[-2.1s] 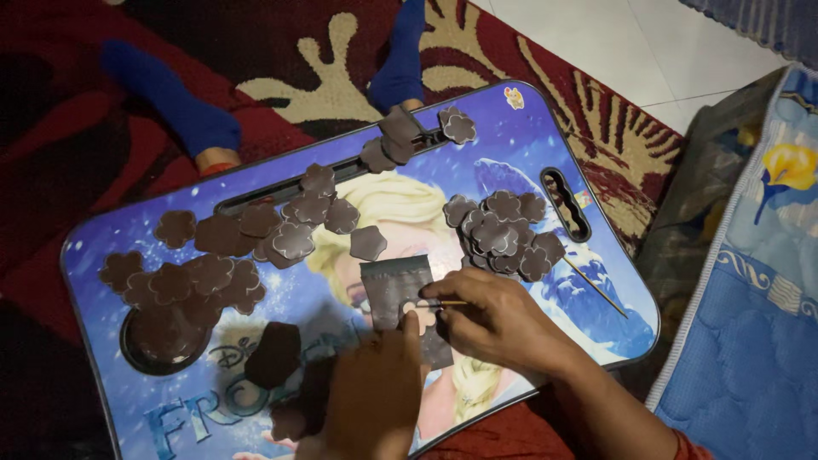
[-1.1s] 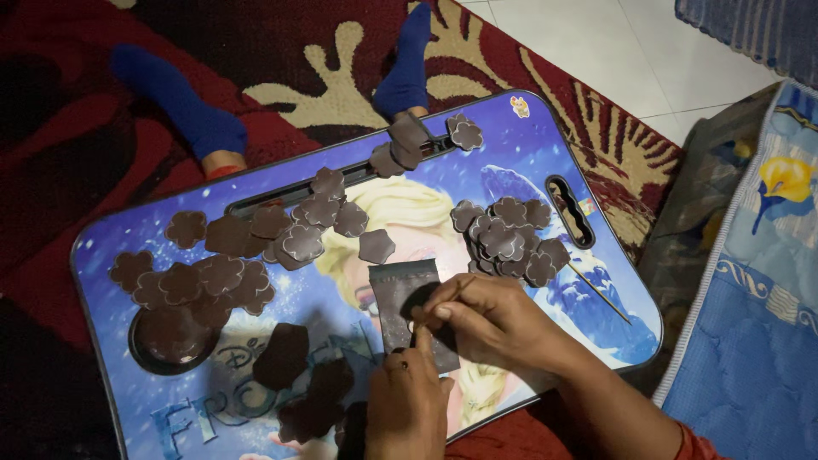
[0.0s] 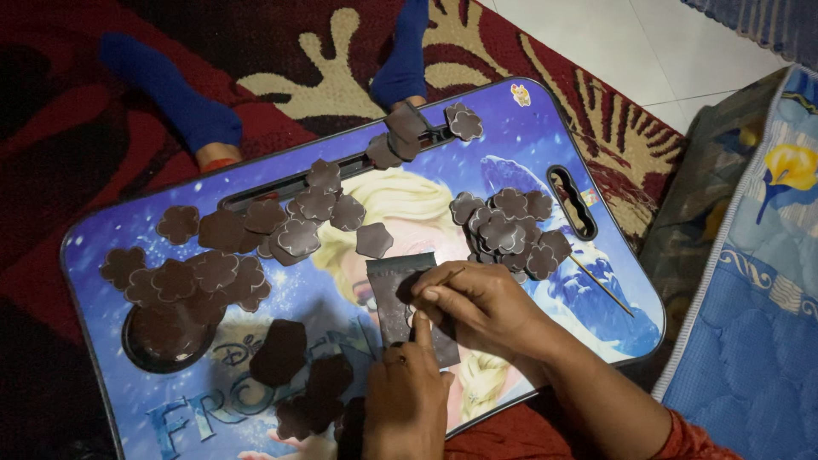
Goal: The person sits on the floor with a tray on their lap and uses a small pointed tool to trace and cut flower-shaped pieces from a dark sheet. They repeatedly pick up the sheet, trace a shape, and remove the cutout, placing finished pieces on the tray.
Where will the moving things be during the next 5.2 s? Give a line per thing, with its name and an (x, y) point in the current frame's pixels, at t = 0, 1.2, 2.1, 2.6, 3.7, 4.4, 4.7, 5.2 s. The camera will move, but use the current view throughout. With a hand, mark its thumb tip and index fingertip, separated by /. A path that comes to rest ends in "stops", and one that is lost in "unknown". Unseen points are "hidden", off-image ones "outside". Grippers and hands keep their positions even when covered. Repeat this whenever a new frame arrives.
small thin pointed stick tool: (421, 300) (470, 301) (486, 284) (473, 287) (494, 282) (500, 280) stops
small pink flower template: (413, 317) (437, 317) (434, 298) (432, 297) (433, 289) (432, 278) (432, 278) (431, 268)
left hand: (452, 377)/(419, 312) (441, 324)/(423, 330) (438, 311)/(420, 319) (435, 313)/(419, 317) (440, 298)/(414, 305) (437, 292)/(410, 298) (439, 291)/(411, 297) (434, 287)/(410, 290)
right hand: (426, 294)/(423, 297) (466, 302)/(452, 298) (472, 290)/(459, 282) (471, 289)/(459, 285) (479, 291)/(472, 294) (480, 291)/(468, 284) (483, 282)/(469, 275) (475, 286)/(457, 283)

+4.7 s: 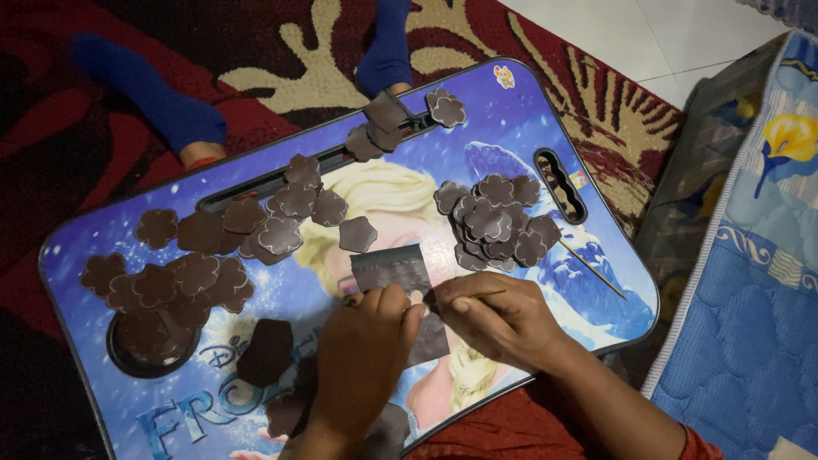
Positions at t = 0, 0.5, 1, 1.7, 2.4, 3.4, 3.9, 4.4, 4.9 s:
small thin pointed stick tool: (476, 295) (469, 301) (470, 305) (467, 316) (462, 318) (468, 311) (480, 287) (478, 272) (459, 264)
small pink flower template: (417, 299) (414, 294) (419, 292) (416, 298) (411, 293) (413, 296) (415, 302) (415, 299) (371, 266)
brown flower-traced piece: hidden hidden hidden hidden hidden hidden (420, 305) (417, 300) (405, 282)
left hand: (422, 310)/(399, 316) (417, 309)/(397, 312) (420, 303)/(398, 307) (401, 314)/(396, 315) (397, 309)/(392, 307) (401, 309)/(392, 308) (400, 307)/(390, 306) (425, 312)/(403, 282) (376, 269)/(358, 264)
right hand: (459, 302)/(447, 295) (448, 311)/(434, 308) (451, 315)/(441, 311) (438, 323)/(427, 317) (431, 326)/(420, 312) (442, 318)/(430, 310) (463, 294)/(449, 290) (498, 268)/(481, 267) (483, 271)/(456, 264)

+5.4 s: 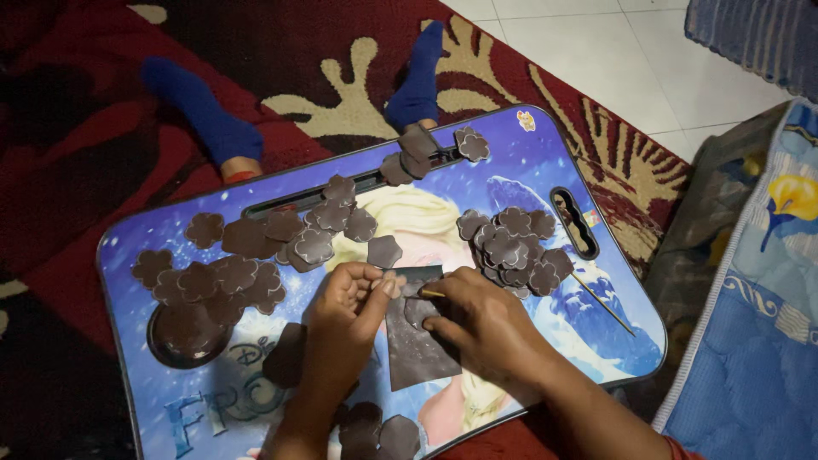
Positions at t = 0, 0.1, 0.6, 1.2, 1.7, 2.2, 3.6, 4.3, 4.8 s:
small thin pointed stick tool: (433, 293) (434, 289) (460, 332) (498, 393) (471, 362) hidden hidden hidden (411, 459)
small pink flower template: (392, 285) (393, 285) (391, 288) (395, 291) (406, 308) (391, 303) (397, 295) (374, 289) (375, 293)
brown flower-traced piece: (421, 312) (421, 314) (428, 329) (454, 333) (432, 319) (422, 310) (431, 305) (492, 280) (492, 280)
left hand: (388, 285)/(382, 278) (389, 284)/(384, 278) (387, 289)/(382, 283) (392, 292)/(385, 286) (423, 321)/(408, 299) (411, 310)/(394, 298) (400, 289)/(394, 284) (368, 283)/(371, 282) (369, 288)/(373, 285)
right hand: (428, 324)/(427, 291) (427, 326)/(428, 293) (447, 347)/(452, 341) (461, 341)/(471, 349) (451, 337)/(452, 327) (457, 309)/(446, 302) (455, 312)/(446, 308) (538, 283)/(542, 259) outside/(397, 440)

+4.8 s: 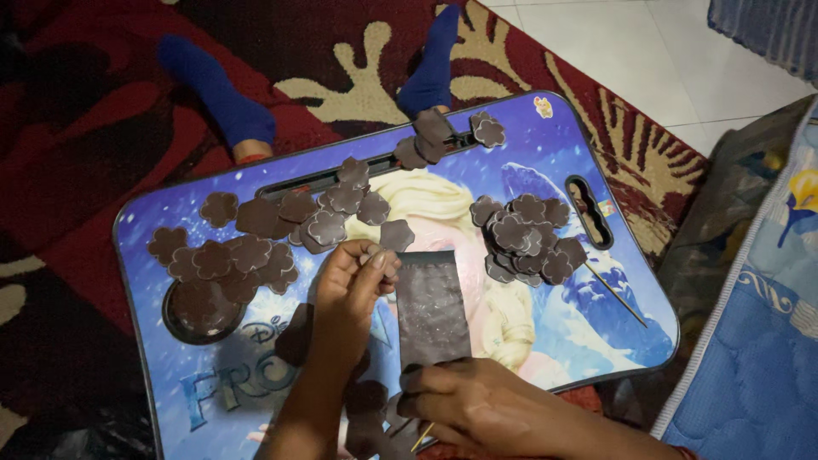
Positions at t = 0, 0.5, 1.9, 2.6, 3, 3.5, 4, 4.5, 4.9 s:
small thin pointed stick tool: (423, 436) hidden hidden (476, 296) (485, 305) (462, 321) (526, 255) (482, 274) (483, 284)
small pink flower template: (383, 264) (379, 263) (428, 287) (463, 301) (460, 312) (443, 333) stops
brown flower-traced piece: (511, 233) (511, 233) (511, 233) (511, 233) (511, 233) (511, 233) (516, 252) (459, 281) (351, 226)
brown pentagonal piece: (404, 411) (422, 355) (442, 307) (441, 326) (445, 335) stops
left hand: (378, 258)/(381, 256) (377, 265)/(378, 258) (426, 297)/(430, 261) (448, 324)/(428, 281) (434, 361)/(438, 307) (432, 352)/(437, 315) stops
right hand: (431, 441)/(408, 416) (444, 373)/(439, 366) (478, 305)/(470, 286) (485, 302)/(475, 294) (477, 312)/(470, 299) (460, 332)/(453, 317) (511, 267)/(521, 246) (469, 289)/(477, 277) (366, 240)/(366, 214)

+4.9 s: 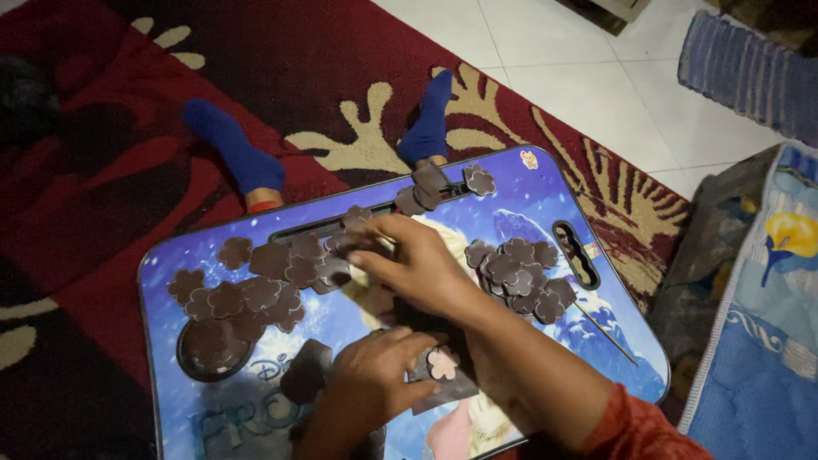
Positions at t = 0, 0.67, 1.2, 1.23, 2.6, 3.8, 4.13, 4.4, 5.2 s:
small thin pointed stick tool: (481, 308) (484, 326) (470, 336) stops
small pink flower template: (442, 365) (453, 345) stops
dark rectangular sheet: (432, 359) (440, 345) stops
brown flower-traced piece: (343, 244) (313, 279) stops
brown pentagonal piece: (440, 367) (451, 346) (448, 341) (449, 342) stops
left hand: (430, 386)/(430, 341) (452, 369)/(450, 326) (447, 366)/(449, 319) (447, 366)/(449, 319) (449, 363)/(444, 333) (442, 349)/(442, 336) stops
right hand: (357, 257)/(358, 231) (478, 335)/(475, 322) (473, 345)/(467, 323) (473, 346)/(467, 324) (474, 353)/(469, 336) stops

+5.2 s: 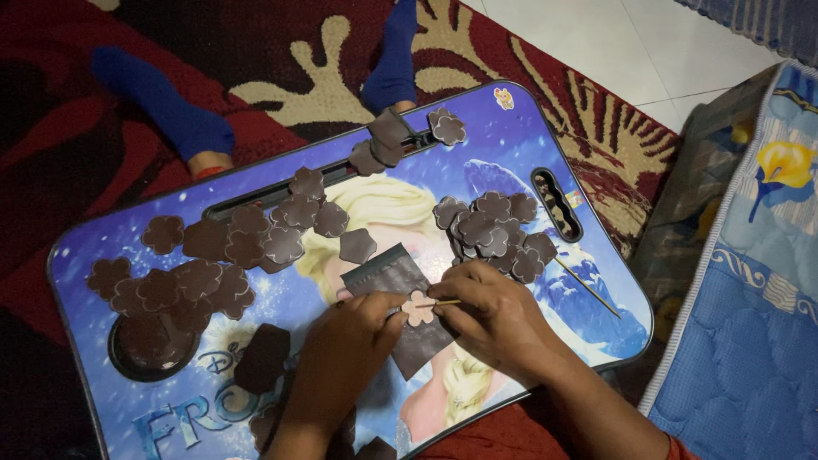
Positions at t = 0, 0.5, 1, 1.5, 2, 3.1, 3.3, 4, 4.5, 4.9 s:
small thin pointed stick tool: (438, 303) (439, 300) (432, 285) (433, 289) (434, 294) (444, 293) (439, 285) (441, 292) stops
small pink flower template: (418, 308) (396, 305) (374, 302) (379, 308) hidden (418, 310) (416, 305) stops
left hand: (403, 317)/(399, 306) (400, 322)/(391, 313) (375, 305)/(369, 300) (378, 310)/(371, 304) (396, 320)/(386, 313) (416, 335)/(406, 289) (413, 334)/(408, 289) (409, 323)/(399, 295) stops
right hand: (444, 312)/(436, 294) (452, 308)/(435, 286) (428, 312)/(427, 278) (428, 321)/(428, 290) (439, 315)/(430, 286) (439, 306)/(438, 293) (434, 298)/(435, 283) (441, 303)/(436, 289) stops

